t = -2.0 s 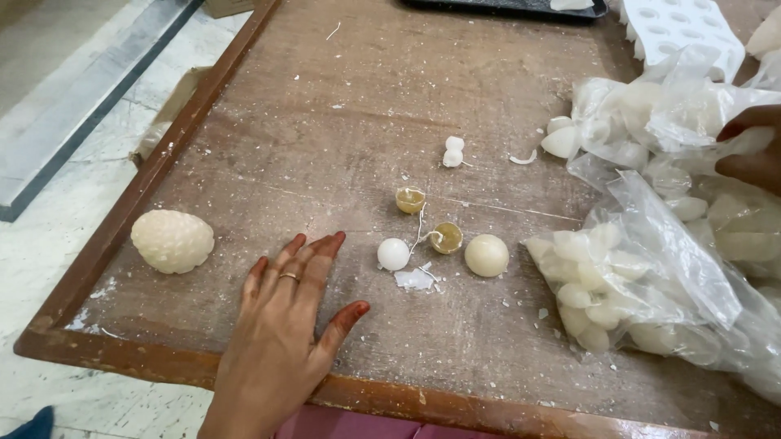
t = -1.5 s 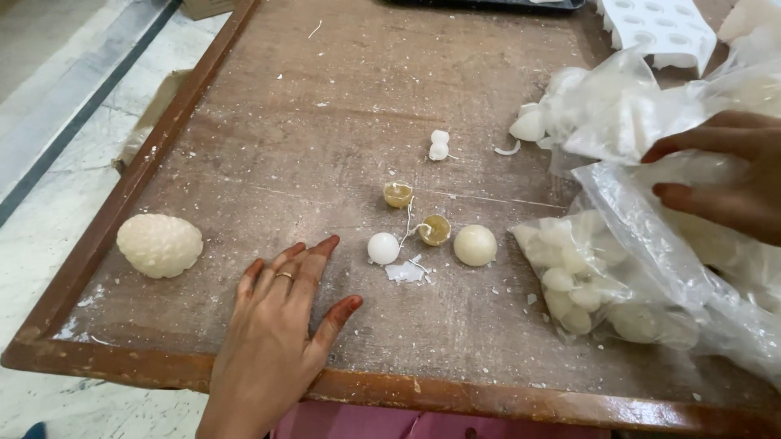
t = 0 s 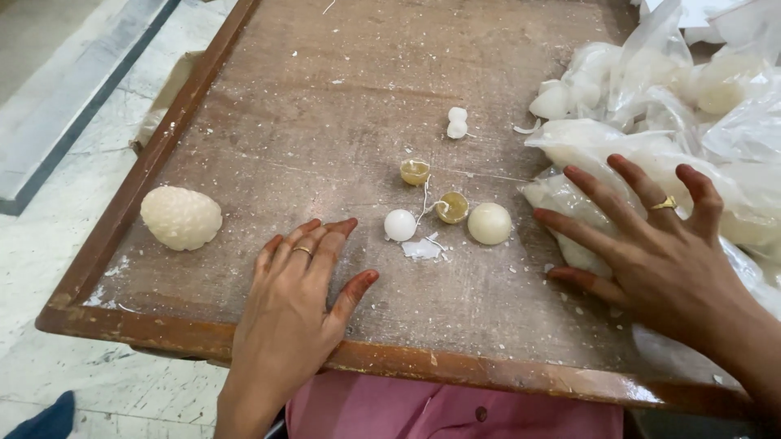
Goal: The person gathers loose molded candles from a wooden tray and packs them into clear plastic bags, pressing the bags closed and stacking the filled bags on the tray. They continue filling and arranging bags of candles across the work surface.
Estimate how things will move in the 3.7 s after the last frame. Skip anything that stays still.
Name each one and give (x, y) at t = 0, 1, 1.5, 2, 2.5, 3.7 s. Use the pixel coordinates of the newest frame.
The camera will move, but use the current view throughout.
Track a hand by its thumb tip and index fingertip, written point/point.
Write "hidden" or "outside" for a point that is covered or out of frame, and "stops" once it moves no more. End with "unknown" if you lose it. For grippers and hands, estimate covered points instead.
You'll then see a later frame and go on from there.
textured cream pinecone-shaped candle: (181, 218) (194, 218) (292, 226) (261, 182) stops
small white two-lobed candle: (456, 123) (445, 122) (441, 148) (437, 178) (431, 217) (431, 217)
amber half-round candle: (415, 172) (415, 172) (442, 189) (454, 213) (465, 238) (465, 238)
left hand: (373, 274)/(346, 222) (227, 230)/(201, 176) (321, 252)/(323, 168) (301, 213)/(258, 121) (278, 259)/(223, 199) (213, 313)/(230, 292)
right hand: (561, 285)/(546, 214) (424, 126)/(442, 101) (401, 256)/(387, 234) (417, 267)/(395, 205) (623, 335)/(641, 264) (735, 406)/(706, 376)

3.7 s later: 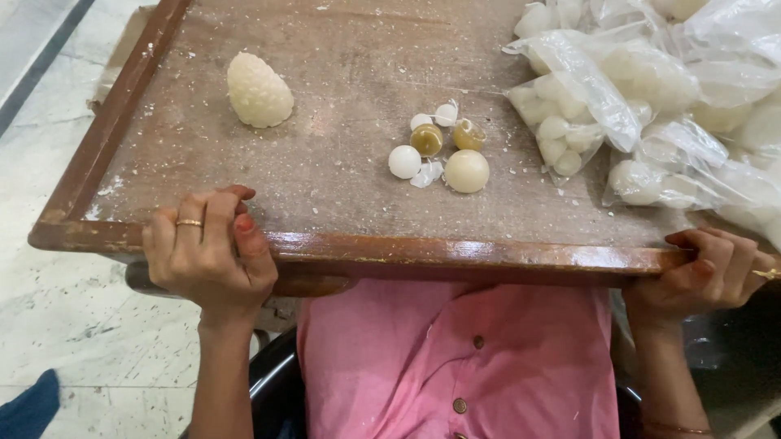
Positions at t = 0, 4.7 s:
left hand: (237, 212)/(246, 204) (250, 228)/(264, 205)
right hand: (702, 263)/(676, 254) (703, 229)/(675, 218)

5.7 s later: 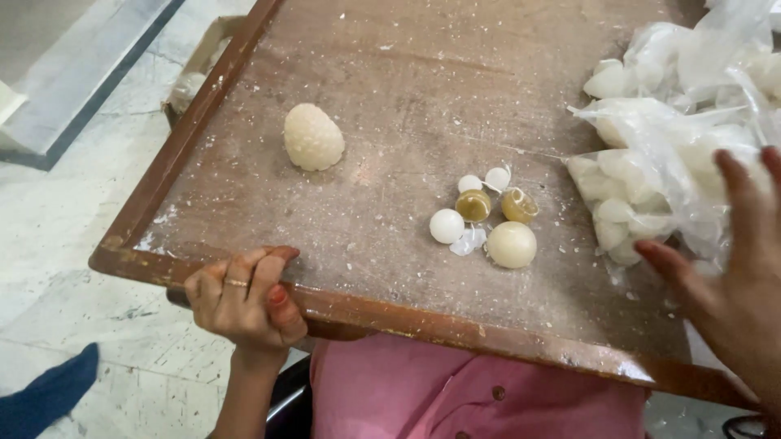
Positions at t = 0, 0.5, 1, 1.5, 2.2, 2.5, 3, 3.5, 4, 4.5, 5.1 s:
textured cream pinecone-shaped candle: (314, 137) (314, 137) (314, 137) (314, 137) (314, 137) (314, 137) (314, 137) (450, 147) (565, 159) stops
clear bag of many small cream candles: (628, 195) (628, 195) (628, 195) (628, 195) (584, 223) (578, 208) (624, 205) (666, 208) (674, 208) (507, 208) (452, 237)
left hand: (273, 280)/(292, 255) (281, 279)/(298, 250) (281, 277)/(296, 251) (319, 243)/(323, 242) (618, 239)/(639, 151) (577, 148)/(602, 124) (527, 137)/outside (468, 171)/(457, 117) (614, 174)/(570, 114) (503, 145)/(508, 141) (391, 198)/(417, 181)
right hand: (639, 245)/(730, 159) (603, 256)/(659, 178) (632, 263)/(695, 158) (657, 225)/(698, 150) (642, 188)/(636, 169) (642, 195)/(654, 129) (678, 166)/(671, 151) (719, 196)/(706, 200) (759, 214)/(750, 200) (575, 166)/(559, 153) (529, 203)/(487, 195)

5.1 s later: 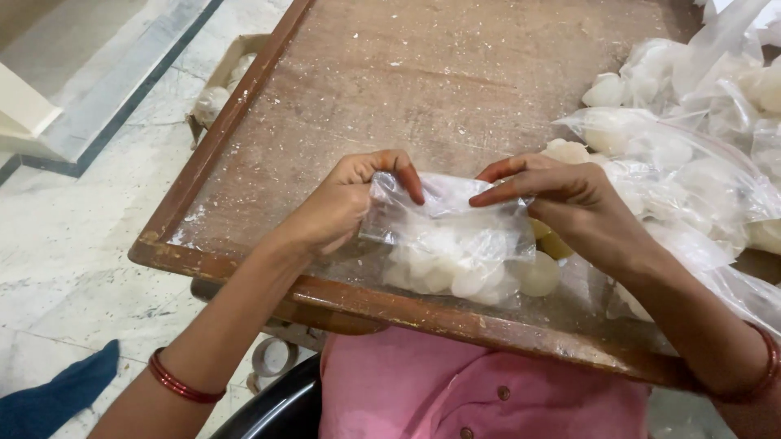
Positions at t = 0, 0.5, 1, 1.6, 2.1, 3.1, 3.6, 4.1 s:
clear bag of many small cream candles: (451, 244) (435, 241) (295, 175) (279, 183) (281, 192) (203, 191) stops
clear red-striped zip bag of round candles: (683, 189) (683, 189) (683, 189) (683, 189) (683, 189) (683, 189) (571, 173) (467, 158)
left hand: (395, 207)/(419, 191) (404, 209)/(408, 169) (230, 221)/(238, 211) (308, 197)/(299, 126) (301, 224)/(277, 136) (308, 184)/(287, 120) (321, 199)/(315, 152) (400, 192)/(393, 82)
right hand: (525, 211)/(485, 204) (481, 220)/(464, 171) (320, 231)/(294, 225) (299, 224)/(305, 149) (292, 256)/(283, 167) (525, 231)/(516, 148) unknown

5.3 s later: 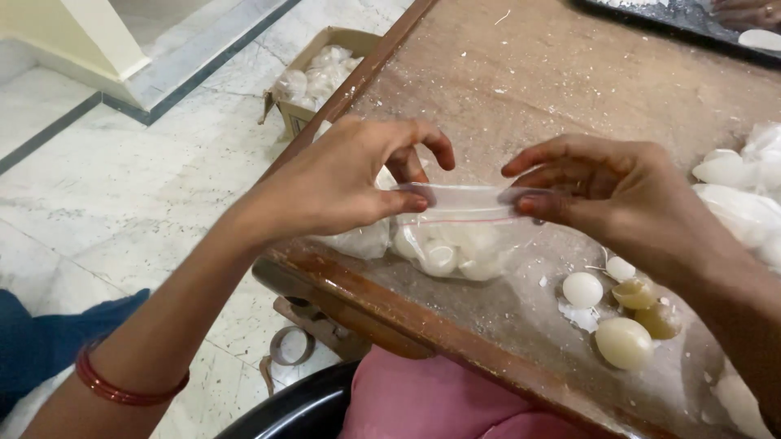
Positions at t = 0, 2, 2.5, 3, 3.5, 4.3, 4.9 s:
clear red-striped zip bag of round candles: (458, 234) (396, 108) stops
clear bag of white round candles: outside outside (709, 359) (663, 329) (537, 244) (511, 234) (444, 46)
left hand: (419, 207)/(444, 166) (425, 217)/(444, 175) (442, 225)/(444, 202) (590, 275)/(606, 290) (536, 272)/(520, 176) (488, 228)/(454, 165) (426, 182)/(399, 134)

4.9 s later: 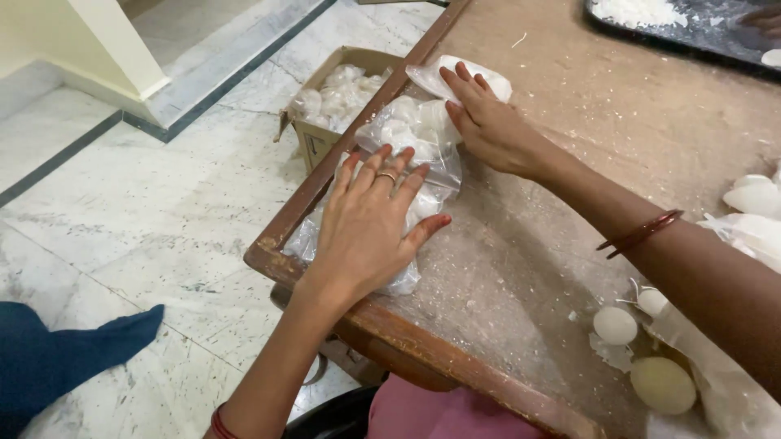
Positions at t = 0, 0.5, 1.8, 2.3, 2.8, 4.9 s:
clear bag of cream and yellowish candles: (726, 372) (726, 372) (780, 422) (583, 201) (468, 234) (482, 254)
clear bag of large cream candles: (747, 238) (747, 238) (747, 238) (747, 238) (747, 238) (638, 92)
left hand: (448, 219)/(421, 168) (438, 225)/(430, 191) (745, 369)/(735, 352) (562, 119)/(569, 99) (372, 253)/(395, 254) (505, 314)/(510, 216)
right hand: (450, 108)/(446, 71) (442, 107)/(437, 94) unknown

